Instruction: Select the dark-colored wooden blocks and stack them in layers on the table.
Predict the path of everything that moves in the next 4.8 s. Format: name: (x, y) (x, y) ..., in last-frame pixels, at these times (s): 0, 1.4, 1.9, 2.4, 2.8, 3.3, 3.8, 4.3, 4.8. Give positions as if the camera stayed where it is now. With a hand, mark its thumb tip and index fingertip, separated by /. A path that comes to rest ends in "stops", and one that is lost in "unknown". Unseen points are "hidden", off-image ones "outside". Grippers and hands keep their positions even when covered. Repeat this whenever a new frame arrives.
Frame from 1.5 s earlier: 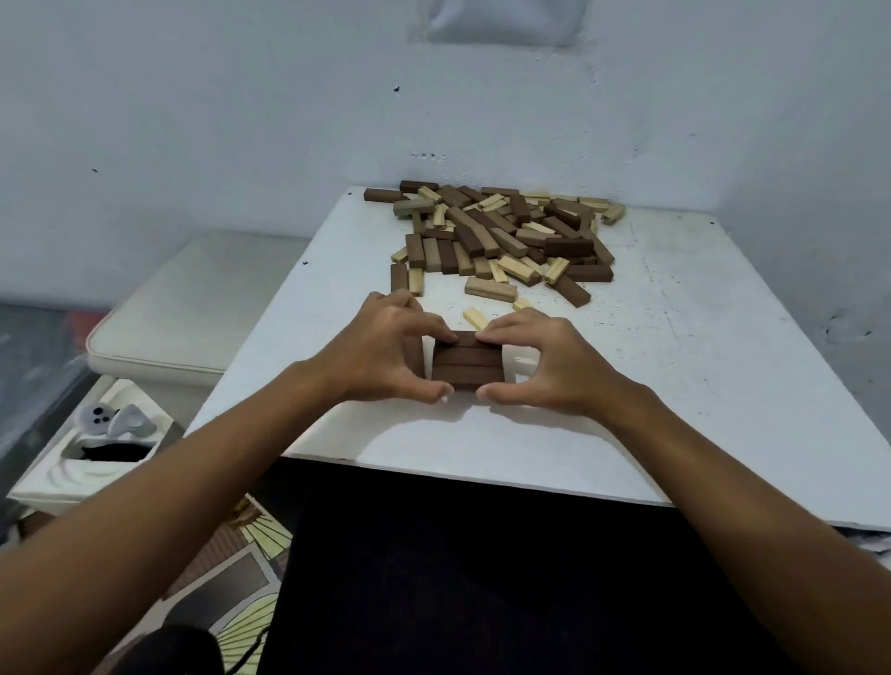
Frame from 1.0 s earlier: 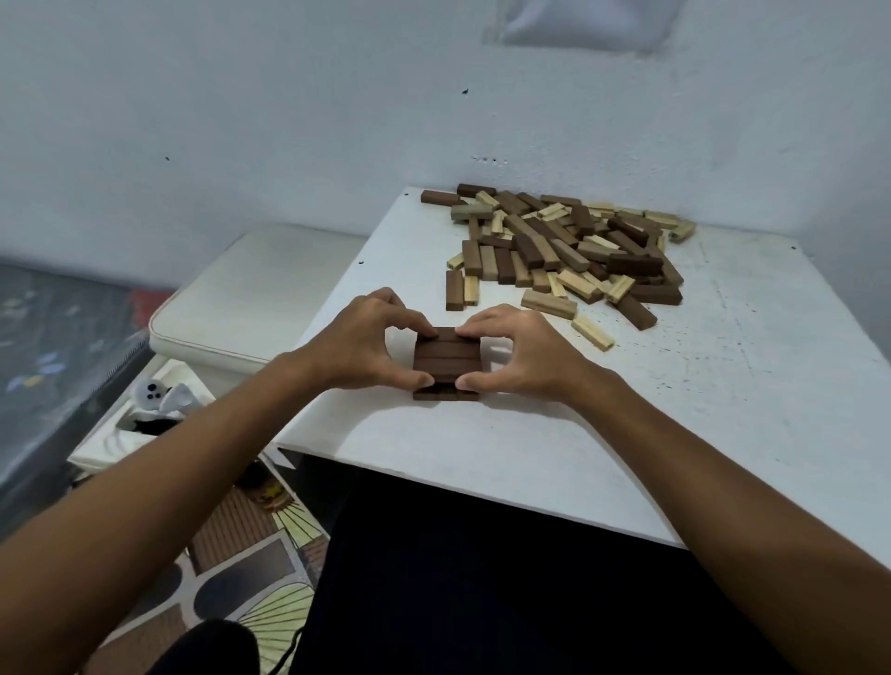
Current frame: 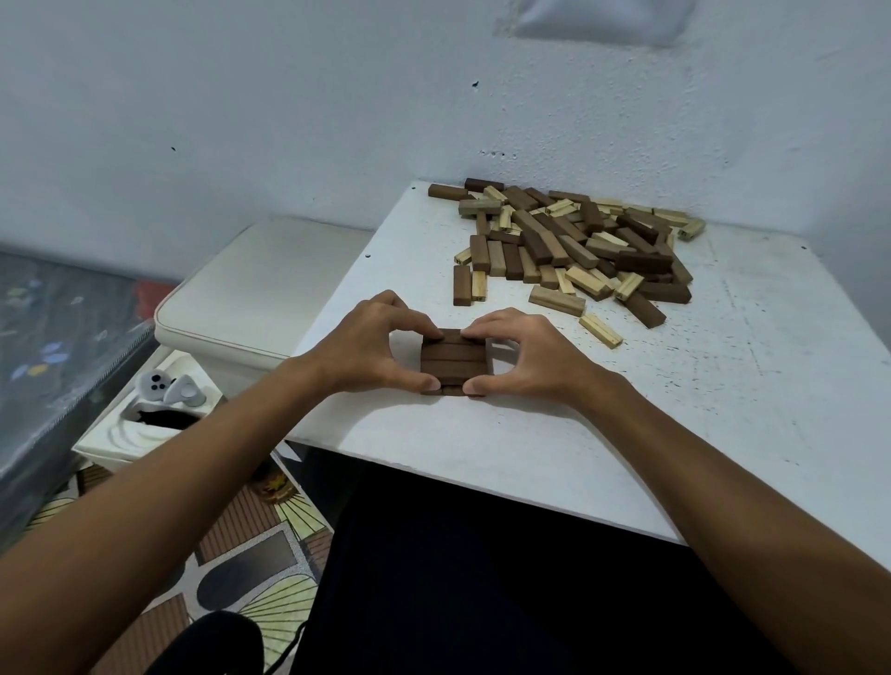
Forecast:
medium brown wooden block: (462, 284) (462, 284) (462, 285) (462, 283) (461, 283) (462, 265) (566, 363) (582, 419) (588, 422)
dark brown wooden block: (480, 252) (480, 252) (482, 247) hidden hidden hidden (611, 375) (618, 423) (612, 426)
medium brown wooden block: (529, 224) (529, 224) (530, 225) (531, 225) (532, 226) (534, 219) (621, 356) (657, 384) (628, 425)
left hand: (439, 383)/(447, 334) (471, 309)/(470, 276) (469, 302)/(473, 271) (468, 302)/(474, 269) (470, 300)/(474, 269) (467, 285)/(473, 247) (569, 392)/(578, 340) (595, 451)/(593, 393) (617, 461)/(606, 402)
right hand: (464, 386)/(460, 331) (490, 272)/(479, 235) (485, 255)/(481, 223) (501, 227)/(505, 223) (522, 248)/(537, 243) (523, 240)/(535, 242) (604, 372)/(631, 381) (639, 389)/(667, 409) (631, 414)/(636, 389)

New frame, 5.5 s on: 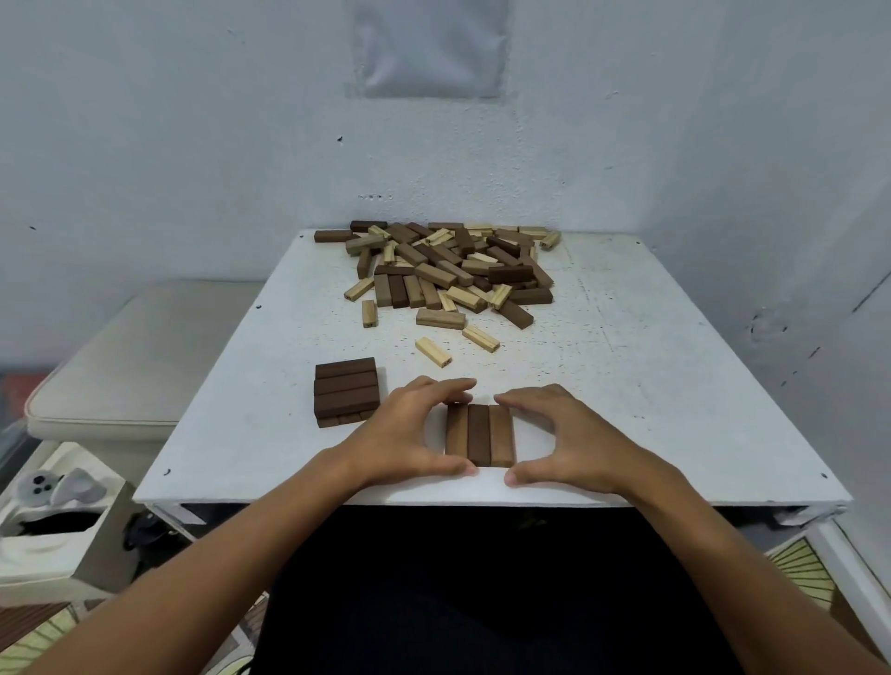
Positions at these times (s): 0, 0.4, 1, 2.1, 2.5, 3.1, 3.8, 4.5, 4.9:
medium brown wooden block: (457, 433) (458, 433) (459, 432) (334, 370) (321, 377) stops
dark brown wooden block: (479, 434) (480, 435) (481, 432) (357, 368) (343, 375) stops
medium brown wooden block: (503, 434) (502, 435) (504, 431) (378, 363) (365, 370) stops
left hand: (477, 466)/(475, 375) (482, 465)/(481, 377) (486, 463)/(479, 375) (357, 401)/(345, 326) (345, 406)/(331, 335) (343, 409)/(335, 341) stops
right hand: (498, 472)/(488, 390) (495, 467)/(485, 388) (494, 463)/(484, 382) (373, 393)/(360, 326) (358, 397)/(345, 334) stops

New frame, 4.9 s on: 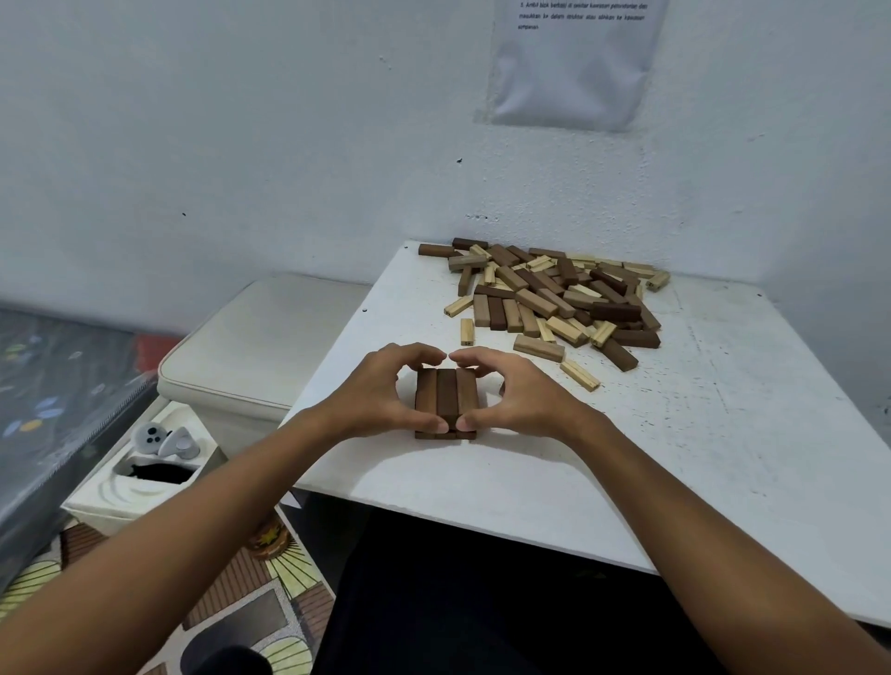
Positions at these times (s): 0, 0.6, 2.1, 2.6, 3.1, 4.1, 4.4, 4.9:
light brown wooden block: (539, 348) (539, 348) (543, 324) (582, 416) (562, 471) (576, 460) (582, 453) (591, 458)
dark brown wooden block: (618, 356) hidden (619, 330) (629, 425) (595, 483) (595, 474) stops
brown wooden block: (615, 312) (615, 312) (622, 303) (656, 388) (628, 433) (616, 489) (589, 494) (592, 501)
left hand: (449, 426)/(447, 358) (518, 348)/(521, 331) (547, 337)/(555, 299) (603, 424)/(586, 386) (588, 487)/(560, 419) (584, 502)/(597, 435) (587, 514)/(602, 410) (588, 433)/(562, 368)
right hand: (456, 418)/(451, 352) (586, 337)/(583, 325) (623, 316)/(620, 312) (617, 405)/(639, 409) (598, 448)/(617, 438) (618, 481)/(624, 472) (590, 485)/(624, 490) (658, 418)/(632, 402)

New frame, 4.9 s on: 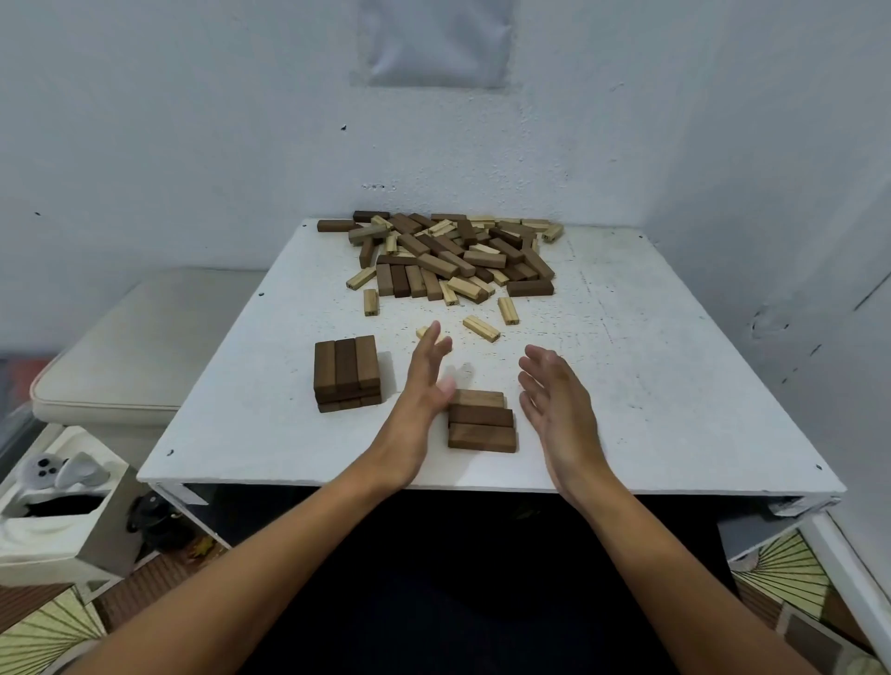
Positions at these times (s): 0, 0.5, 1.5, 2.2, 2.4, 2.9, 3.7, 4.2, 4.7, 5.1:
light brown wooden block: (477, 398) (475, 398) (476, 399) (477, 399) (478, 399) (477, 399) (481, 403) (435, 353) (343, 321) (344, 332)
dark brown wooden block: (480, 415) (475, 415) (480, 418) (479, 416) (480, 416) (477, 416) (481, 420) (437, 369) (344, 333) (345, 345)
brown wooden block: (482, 437) (477, 437) (476, 444) (476, 435) (478, 435) (477, 435) (482, 440) (440, 388) (345, 350) (348, 361)
left hand: (466, 374)/(448, 319) (421, 358)/(436, 329) (462, 444)/(468, 406) (466, 446)/(463, 408) (465, 446)/(462, 407) (468, 452)/(466, 384) (477, 448)/(479, 401) (431, 401)/(435, 354) (339, 362)/(345, 325) (338, 373)/(344, 336)
right hand: (538, 353)/(518, 343) (530, 348)/(506, 330) (495, 451)/(488, 382) (496, 447)/(488, 384) (496, 447)/(488, 385) (493, 449)/(487, 381) (495, 454)/(484, 400) (456, 401)/(443, 348) (365, 358)/(354, 317) (362, 367)/(351, 327)

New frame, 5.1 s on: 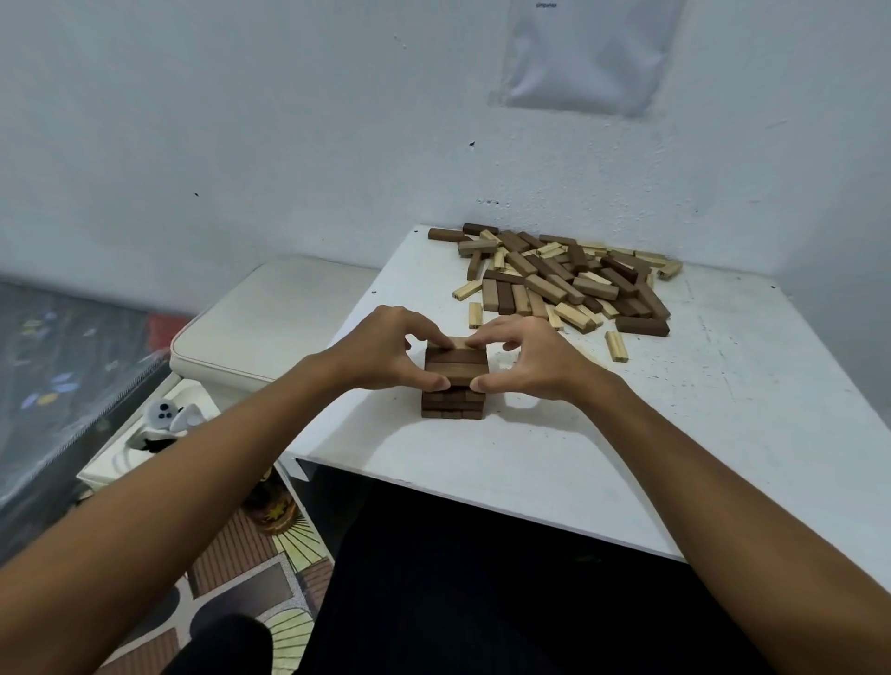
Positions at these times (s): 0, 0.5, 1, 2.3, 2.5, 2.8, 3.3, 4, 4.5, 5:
left hand: (448, 384)/(454, 347) (447, 388)/(453, 351) (446, 390)/(452, 350) (438, 402)/(443, 316) (438, 403)/(444, 318) (441, 405)/(442, 320) (431, 403)/(431, 344) (429, 411)/(423, 338) (468, 304)/(464, 278) (493, 306)/(491, 280)
right hand: (470, 381)/(463, 340) (470, 387)/(462, 345) (471, 387)/(464, 344) (479, 402)/(483, 312) (478, 401)/(482, 312) (478, 402)/(482, 318) (475, 388)/(478, 332) (476, 383)/(481, 331) (538, 312)/(535, 298) (508, 310)/(503, 269)

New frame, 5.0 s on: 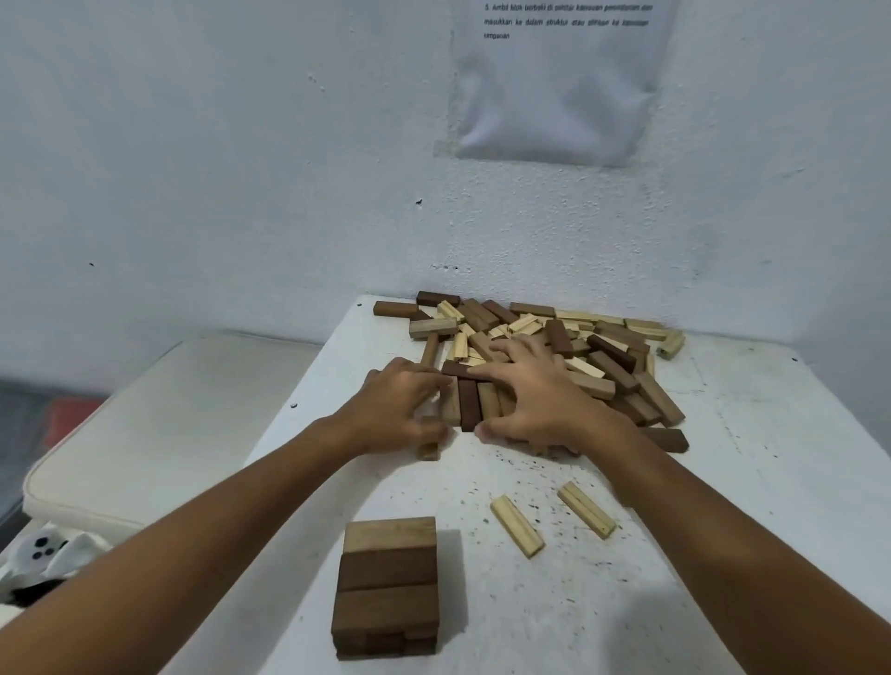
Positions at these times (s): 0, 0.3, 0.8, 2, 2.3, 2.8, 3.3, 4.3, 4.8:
light brown wooden block: (450, 401) (448, 405) (446, 400) (555, 550) outside outside stops
dark brown wooden block: (469, 404) (469, 406) (543, 363) (660, 587) outside outside outside outside outside
light brown wooden block: (519, 392) (518, 391) (517, 388) (616, 552) outside outside stops
left hand: (453, 426)/(450, 379) (458, 424)/(448, 390) (455, 424)/(449, 372) (567, 603)/(564, 509) outside/(590, 637) outside/(576, 660) outside/(576, 654) outside/(586, 671) outside
right hand: (474, 427)/(465, 364) (460, 438)/(460, 377) (522, 376)/(510, 339) (607, 536)/(610, 529) outside outside/(586, 666) outside/(633, 625) outside/(629, 649) outside/(650, 652)

